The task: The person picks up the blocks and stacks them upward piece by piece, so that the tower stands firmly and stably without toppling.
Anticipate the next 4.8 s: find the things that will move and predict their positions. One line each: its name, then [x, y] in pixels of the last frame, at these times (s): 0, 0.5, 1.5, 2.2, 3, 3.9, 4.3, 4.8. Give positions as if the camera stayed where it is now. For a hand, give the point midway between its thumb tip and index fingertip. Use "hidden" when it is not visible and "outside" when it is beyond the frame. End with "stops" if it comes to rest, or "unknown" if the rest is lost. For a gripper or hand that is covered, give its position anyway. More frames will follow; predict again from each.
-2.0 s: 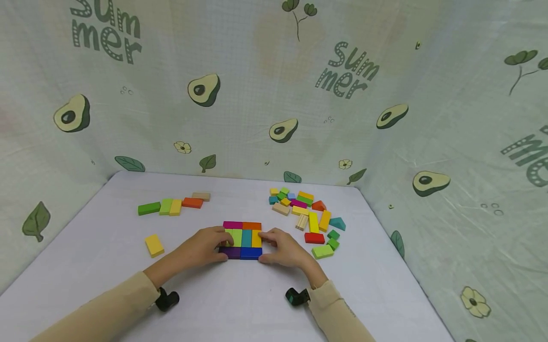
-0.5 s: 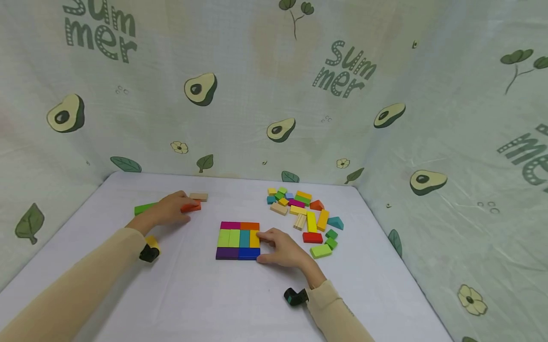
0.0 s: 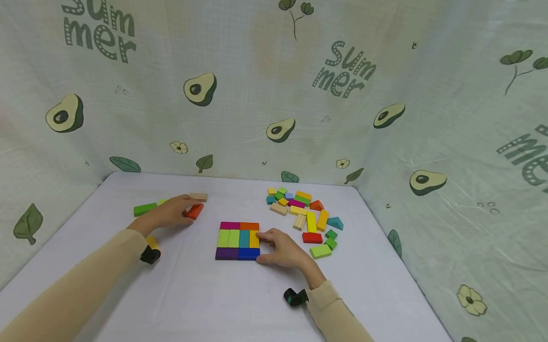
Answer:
red-orange rectangular block: [194, 211] [196, 215] [227, 233] [228, 236] stops
striped natural wood block: [300, 221] [300, 221] [300, 221] [300, 221] [300, 221] [300, 223] [297, 224] [265, 230]
left hand: [195, 214] [198, 218] [230, 238] stops
right hand: [256, 249] [256, 249] [257, 249] [257, 249] [287, 224] [298, 226] [295, 226] [262, 233]

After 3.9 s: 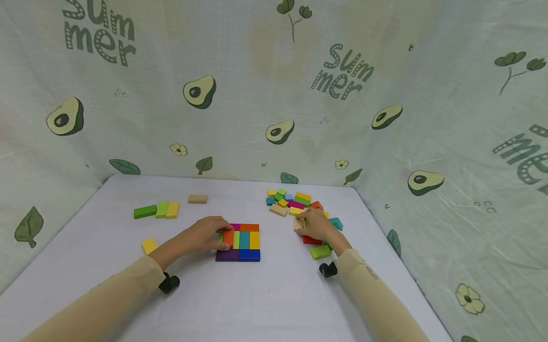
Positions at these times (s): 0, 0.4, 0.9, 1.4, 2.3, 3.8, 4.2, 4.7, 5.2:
striped natural wood block: [299, 224] [296, 226] [264, 231] [251, 238] stops
right hand: [298, 227] [295, 228] [261, 235] [248, 242] [251, 243] [302, 217] [303, 218] [303, 218] [309, 224]

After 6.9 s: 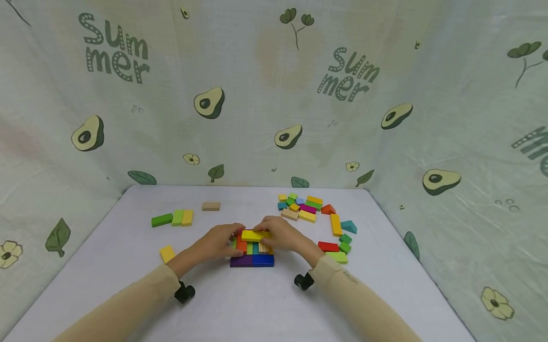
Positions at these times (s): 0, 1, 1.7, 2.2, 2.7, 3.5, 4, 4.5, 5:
long golden-yellow block: [336, 224] [336, 224] [336, 224] [336, 224] [336, 224] [335, 224] [332, 223] [318, 217] [265, 237]
right hand: [257, 239] [260, 239] [259, 239] [259, 240] [261, 238] [333, 227] [335, 231] [322, 225] [274, 242]

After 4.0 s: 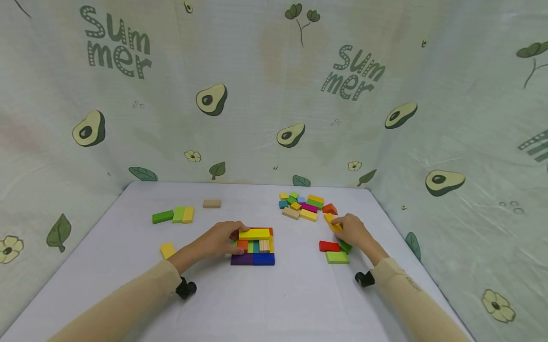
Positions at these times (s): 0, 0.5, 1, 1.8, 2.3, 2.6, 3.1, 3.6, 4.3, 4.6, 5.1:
long golden-yellow block: [334, 223] [320, 217] [266, 237] [255, 243] stops
left hand: [247, 245] [247, 245] [247, 245] [246, 245] [247, 244] [248, 244] [247, 245] [238, 236] [192, 216] stops
right hand: [337, 231] [324, 225] [276, 241] [260, 246] stops

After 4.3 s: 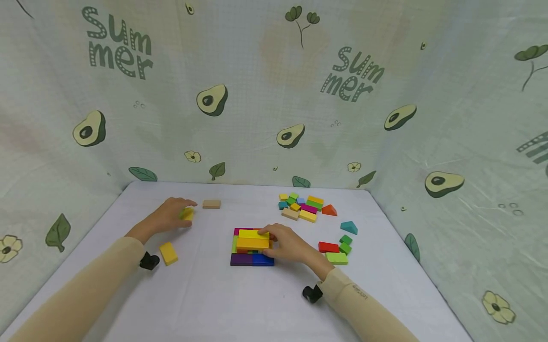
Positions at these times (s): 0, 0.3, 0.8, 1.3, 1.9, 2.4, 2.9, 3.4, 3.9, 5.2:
short yellow block: [188, 215] [188, 216] [188, 217] [202, 221] [245, 236] stops
left hand: [191, 217] [190, 218] [189, 219] [206, 223] [249, 240] stops
right hand: [261, 246] [260, 246] [260, 245] [260, 245] [261, 245] [261, 245] [261, 245] [271, 239] [305, 222] [305, 228]

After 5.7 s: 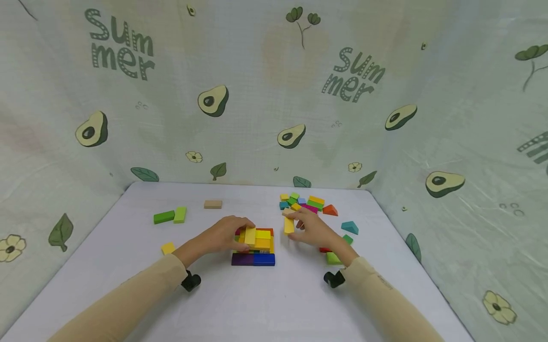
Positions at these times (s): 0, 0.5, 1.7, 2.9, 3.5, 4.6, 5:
short yellow block: [289, 224] [260, 236] stops
lime-green rectangular block: [180, 215] [180, 215] [180, 215] [188, 219] [209, 218] [255, 228] [256, 228]
left hand: [252, 241] [252, 241] [248, 234] [186, 223] [206, 220] [252, 231] [254, 231]
right hand: [288, 229] [260, 239] stops

